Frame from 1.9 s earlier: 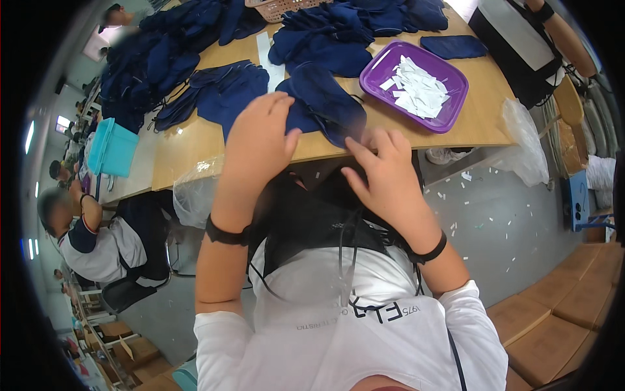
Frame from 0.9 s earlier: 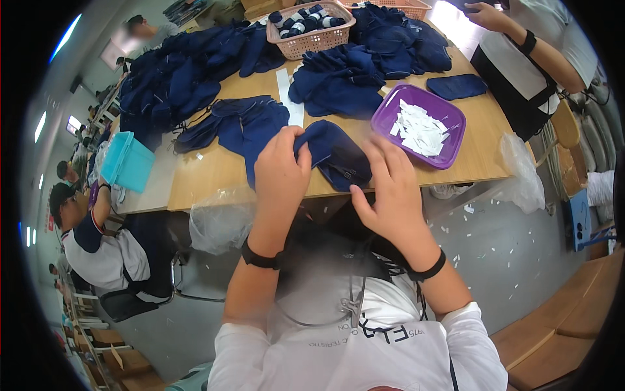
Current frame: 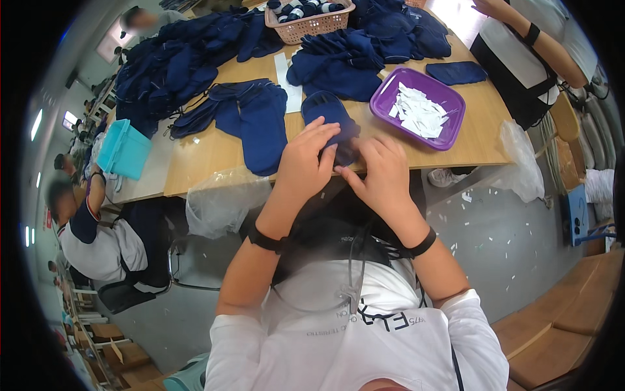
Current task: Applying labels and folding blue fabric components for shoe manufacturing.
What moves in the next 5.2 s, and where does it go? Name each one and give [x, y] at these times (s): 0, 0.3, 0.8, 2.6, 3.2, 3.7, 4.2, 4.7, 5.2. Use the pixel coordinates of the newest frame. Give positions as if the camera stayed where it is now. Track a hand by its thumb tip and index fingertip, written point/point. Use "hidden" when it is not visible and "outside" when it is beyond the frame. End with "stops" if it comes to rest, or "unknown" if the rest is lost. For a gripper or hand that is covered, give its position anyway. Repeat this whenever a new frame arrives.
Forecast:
navy fabric set (eye mask and socks): [329, 122] [332, 120] [327, 119] [330, 134] [327, 125] [333, 136] [328, 131] [320, 132] [326, 130]
left hand: [329, 148]/[336, 130] [332, 155]/[339, 134] [330, 149]/[336, 133] [336, 170]/[340, 158] [329, 159]/[329, 143] [337, 173]/[332, 156] [326, 138]/[320, 139] [323, 156]/[321, 145] [318, 134]/[313, 133]
right hand: [344, 168]/[358, 151] [346, 159]/[355, 149] [347, 146]/[354, 143] [354, 170]/[355, 159] [337, 138]/[347, 145] [345, 156]/[350, 148] [337, 152]/[340, 144] [330, 144]/[334, 144] [332, 146]/[332, 132]

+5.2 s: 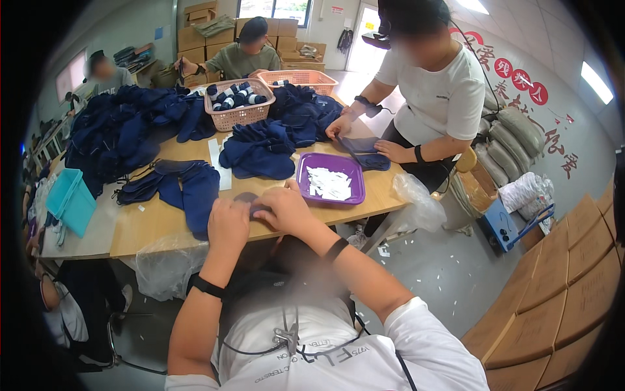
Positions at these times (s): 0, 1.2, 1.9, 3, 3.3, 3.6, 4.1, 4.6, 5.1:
navy fabric set (eye mask and socks): [252, 204] [258, 210] [258, 208] [255, 206] [249, 209] [246, 227] [292, 214] [288, 219] [280, 225]
white paper label band with blue pattern: [221, 166] [221, 166] [221, 166] [221, 166] [221, 166] [221, 166] [221, 166] [242, 192] [259, 193]
left hand: [246, 207]/[242, 206] [248, 208]/[246, 204] [246, 201]/[243, 200] [248, 202]/[245, 197] [249, 204]/[250, 201] [250, 222]/[247, 216] [253, 212]/[247, 191] [254, 234]/[251, 212] [240, 220]/[243, 215]
right hand: [258, 216]/[257, 205] [252, 199]/[259, 194] [251, 197]/[249, 196] [252, 211]/[254, 203] [254, 214]/[254, 202] [256, 235]/[253, 217] [287, 224]/[293, 210] [287, 225]/[289, 215] [284, 228]/[277, 221]

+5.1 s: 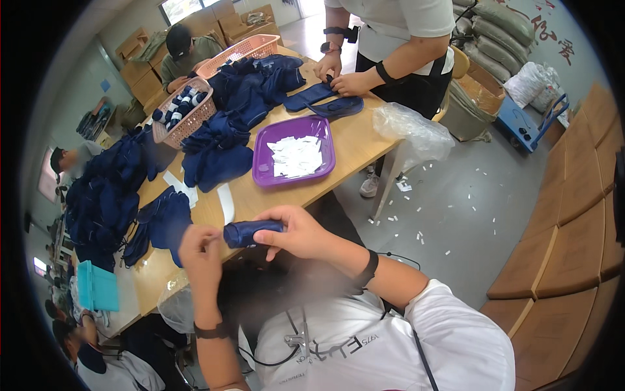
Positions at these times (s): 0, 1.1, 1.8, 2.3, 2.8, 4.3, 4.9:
navy fabric set (eye mask and socks): [253, 233] [254, 325] [234, 325] [231, 284] [243, 249] [256, 267] [279, 258]
white paper label band with blue pattern: [227, 203] [219, 261] [248, 249] [189, 313] [166, 210] [222, 225] [222, 225]
left hand: [217, 241]/[217, 237] [193, 303]/[184, 320] [200, 259]/[215, 243] [125, 301]/[137, 278] [155, 220]/[149, 220] [259, 272]/[246, 258] [275, 275]/[246, 243]
right hand: [256, 238]/[250, 228] [259, 322]/[240, 303] [247, 334]/[225, 312] [239, 292]/[227, 275] [248, 258]/[242, 234] [254, 272]/[250, 256] [282, 263]/[267, 248]

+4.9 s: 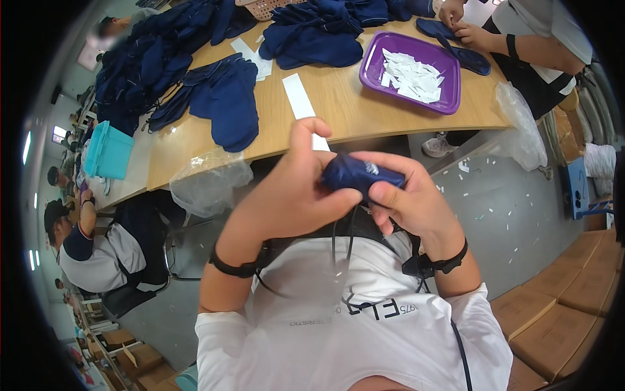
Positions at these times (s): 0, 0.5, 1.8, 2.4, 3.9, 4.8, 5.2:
navy fabric set (eye mask and socks): [361, 177] [387, 142] [320, 134] [319, 134] [288, 205] [298, 163] [313, 163]
white paper label band with blue pattern: [302, 106] [294, 122] [303, 155] [309, 154] [257, 110] [263, 122] [298, 189]
left hand: [349, 196]/[329, 142] [310, 155]/[319, 142] [324, 157]/[330, 154] [327, 151]/[331, 140] [293, 145]/[305, 160] [296, 167]/[300, 132] [304, 172]/[303, 157]
right hand: [368, 186]/[348, 158] [393, 147]/[377, 118] [317, 165]/[314, 100] [321, 166]/[312, 97] [291, 227]/[287, 192] [301, 182]/[310, 115] [312, 175]/[321, 132]

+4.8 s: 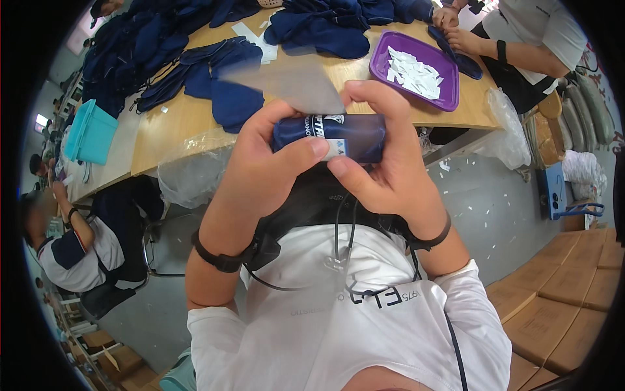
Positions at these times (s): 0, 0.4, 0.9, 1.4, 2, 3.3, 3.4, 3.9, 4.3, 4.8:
navy fabric set (eye mask and socks): [329, 138] [340, 140] [348, 137] [332, 161] [353, 177] [338, 194] [337, 195] [339, 198] [336, 200] [342, 200]
white paper label band with blue pattern: [303, 90] [329, 163] [325, 144] [323, 177] [341, 196] [329, 200] [329, 200] [331, 204] [330, 206] [335, 207]
left hand: [326, 141]/[329, 109] [330, 149]/[331, 133] [337, 151]/[332, 133] [334, 177]/[324, 146] [343, 189]/[345, 166] [326, 206]/[320, 182] [327, 208]/[320, 183] [328, 214]/[318, 185] [331, 218]/[318, 188] [324, 218]/[323, 200]
right hand: [333, 157]/[352, 90] [338, 152]/[349, 111] [336, 147]/[348, 110] [327, 194]/[333, 122] [336, 221]/[345, 145] [328, 246]/[334, 164] [327, 247]/[334, 164] [327, 246]/[328, 165] [326, 244]/[327, 163] [322, 248]/[325, 169]

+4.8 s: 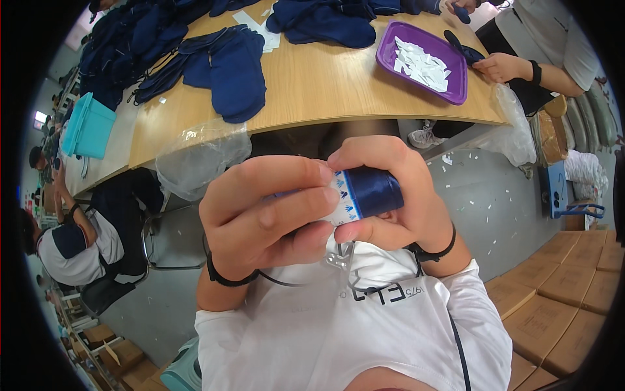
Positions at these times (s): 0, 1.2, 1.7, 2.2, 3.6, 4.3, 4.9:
navy fabric set (eye mask and socks): [350, 195] [358, 200] [344, 184] [352, 180] [353, 166] stops
white paper label band with blue pattern: [343, 201] [342, 205] [331, 183] [335, 176] [338, 166] [333, 166] [334, 162]
left hand: [331, 213]/[330, 194] [312, 187]/[327, 179] [325, 182]/[326, 157] [325, 165]/[323, 154] [326, 156]/[332, 144] [323, 150]/[322, 141] [329, 148]/[325, 138]
right hand: [328, 244]/[332, 161] [332, 235]/[340, 174] [328, 218]/[346, 161] [325, 206]/[345, 157] [327, 188]/[346, 142] [327, 191]/[345, 144] [327, 184]/[344, 140]

